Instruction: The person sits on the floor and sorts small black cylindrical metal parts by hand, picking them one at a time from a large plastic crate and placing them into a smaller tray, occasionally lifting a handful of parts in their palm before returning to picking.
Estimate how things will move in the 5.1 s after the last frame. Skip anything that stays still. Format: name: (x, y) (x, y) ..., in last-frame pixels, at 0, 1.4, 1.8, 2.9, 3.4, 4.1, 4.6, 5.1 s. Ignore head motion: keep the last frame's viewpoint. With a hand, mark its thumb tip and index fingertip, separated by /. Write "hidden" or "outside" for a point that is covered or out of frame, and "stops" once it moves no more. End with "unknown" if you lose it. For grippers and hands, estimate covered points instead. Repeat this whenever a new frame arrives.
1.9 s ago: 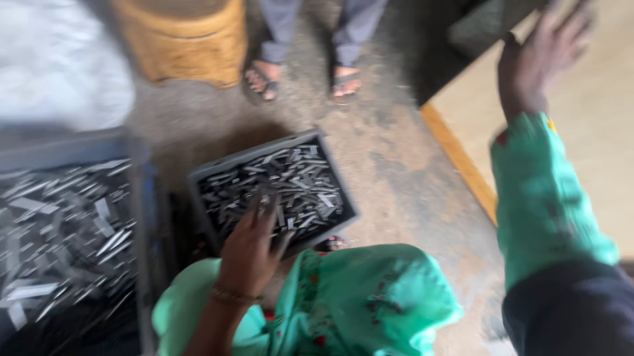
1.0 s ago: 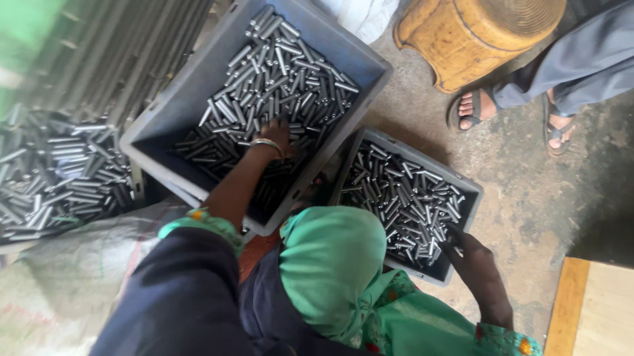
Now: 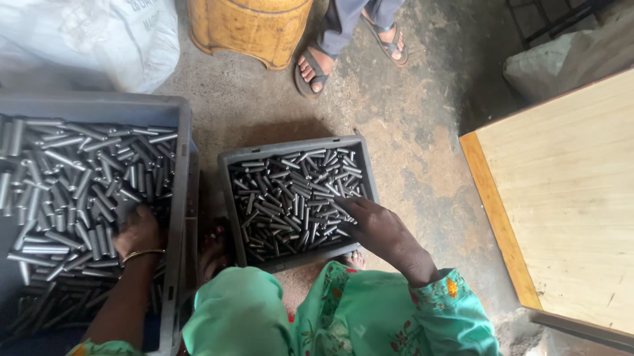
handful of dark metal tubes: (129, 206) (75, 232) (96, 220) (354, 200) (352, 221) (362, 210) (365, 216) (353, 190)
left hand: (151, 210)/(142, 204) (28, 203)/(43, 200) (73, 188)/(71, 197) (367, 185)/(361, 179) (362, 197)/(357, 187) (378, 207)/(374, 195) (383, 208)/(379, 197) (359, 181)/(341, 182)
right hand: (347, 228)/(338, 199) (245, 116)/(206, 24) (495, 93)/(506, 89) (342, 226)/(353, 165) (351, 274)/(366, 177) (353, 252)/(375, 166) (354, 245)/(377, 177) (380, 187)/(344, 181)

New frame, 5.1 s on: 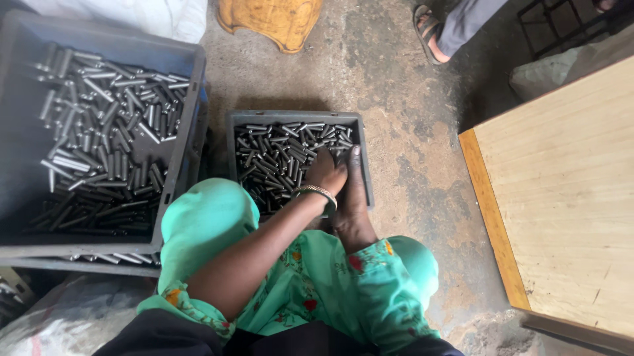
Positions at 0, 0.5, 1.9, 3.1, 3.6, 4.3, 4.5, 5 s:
handful of dark metal tubes: (340, 160) hidden outside outside outside (362, 175) (375, 177) (388, 176)
left hand: (348, 155)/(332, 157) (364, 167)/(349, 162) (251, 78)/(254, 92) (245, 82)/(240, 89) (249, 81)/(249, 88) (257, 90)/(252, 90) (263, 96)/(253, 95) (265, 100)/(255, 97)
right hand: (361, 150)/(331, 149) (349, 153)/(337, 149) outside outside outside (378, 154)/(373, 150) (391, 153)/(382, 149) (405, 150)/(403, 152)

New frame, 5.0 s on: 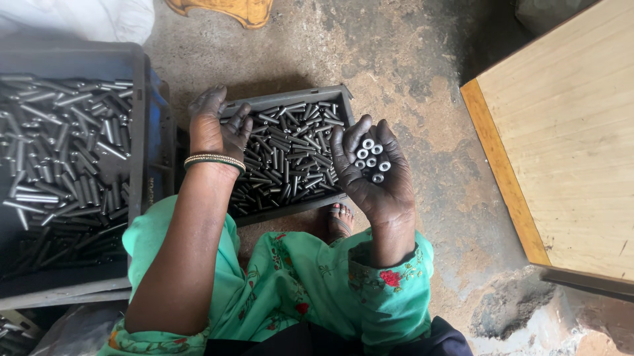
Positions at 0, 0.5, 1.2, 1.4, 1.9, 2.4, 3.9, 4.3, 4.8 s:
handful of dark metal tubes: (371, 159) (327, 163) hidden hidden hidden hidden hidden hidden hidden
left hand: (222, 90)/(213, 87) (172, 80)/(163, 82) (217, 114)/(196, 101) (200, 113)/(189, 105) (212, 118)/(207, 111) (209, 129)/(195, 118) (181, 186)/(133, 178) (185, 192)/(140, 180) (156, 189)/(130, 179)
right hand: (386, 126)/(384, 129) (328, 143)/(323, 141) (309, 143)/(320, 115) (302, 151)/(321, 118) (273, 196)/(280, 164) (248, 216)/(233, 191) (323, 137)/(314, 115) (322, 140)/(313, 116) (328, 140)/(319, 117)

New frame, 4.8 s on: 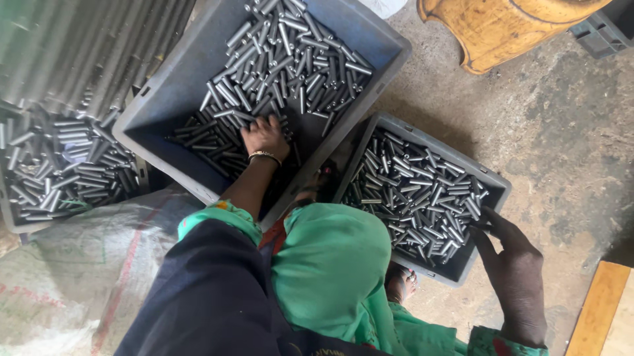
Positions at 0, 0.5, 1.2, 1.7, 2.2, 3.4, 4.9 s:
handful of dark metal tubes: hidden (284, 120) (261, 110) (460, 203) (476, 236) hidden outside
left hand: (281, 135)/(271, 112) (286, 135)/(268, 118) (249, 91)/(250, 90) (480, 201)/(484, 189) (485, 247)/(489, 234) (504, 251)/(459, 192) (442, 123)/(447, 129)
right hand: (475, 232)/(485, 208) (470, 217)/(481, 196) (465, 215)/(476, 195) (419, 250)/(506, 168) (443, 264)/(534, 211) (473, 215)/(449, 198) outside

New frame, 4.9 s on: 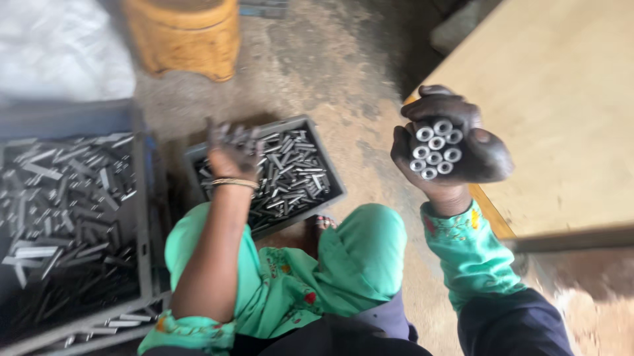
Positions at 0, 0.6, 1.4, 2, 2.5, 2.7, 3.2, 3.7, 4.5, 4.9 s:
handful of dark metal tubes: (436, 148) (580, 228) (552, 216) (575, 221) (596, 158) (576, 155) (556, 158) (535, 152) (433, 137) (323, 170)
left hand: (208, 121)/(229, 122) (175, 123)/(190, 129) (176, 122)/(182, 128) (182, 123)/(186, 127) (183, 123)/(186, 124) (183, 123)/(186, 122) (184, 123)/(186, 122) (188, 124)/(187, 123) (199, 128)/(202, 129) (196, 124)/(194, 119)
right hand: (397, 127)/(428, 123) (535, 183)/outside (549, 173)/(579, 174) (540, 165)/(541, 164) (556, 112)/(551, 114) (538, 112)/(533, 117) (519, 115)/(512, 121) (493, 107)/(489, 106) (460, 105)/(455, 102) (319, 148)/(325, 146)

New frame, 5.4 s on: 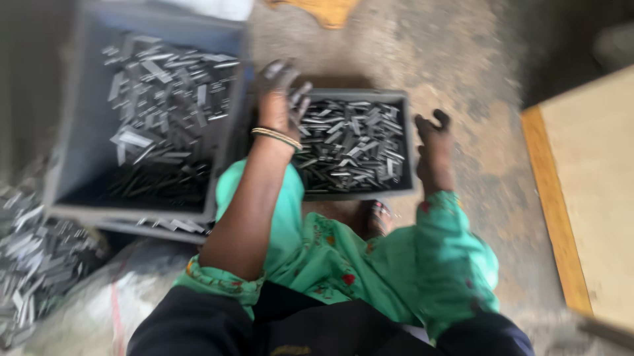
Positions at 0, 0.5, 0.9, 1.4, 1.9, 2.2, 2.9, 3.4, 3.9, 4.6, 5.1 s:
handful of dark metal tubes: hidden hidden hidden hidden hidden hidden hidden hidden hidden (181, 137) (148, 118)
left hand: (294, 66)/(288, 59) (185, 155)/(142, 139) (199, 146)/(163, 165) (216, 200)/(203, 152) (226, 148)/(172, 135) (230, 148)/(180, 146) (232, 145)/(191, 139) (229, 153)/(197, 138) (224, 155)/(203, 141) (198, 131)/(197, 139) (150, 102)/(155, 100)
right hand: (416, 116)/(435, 108) (405, 120)/(408, 101) (391, 124)/(390, 108) (392, 128)/(391, 104) (389, 131)/(388, 109) (395, 134)/(394, 112) (403, 149)/(399, 122) (401, 141)/(397, 117) (404, 140)/(402, 119) (410, 127)/(411, 109) (380, 137)/(381, 109)

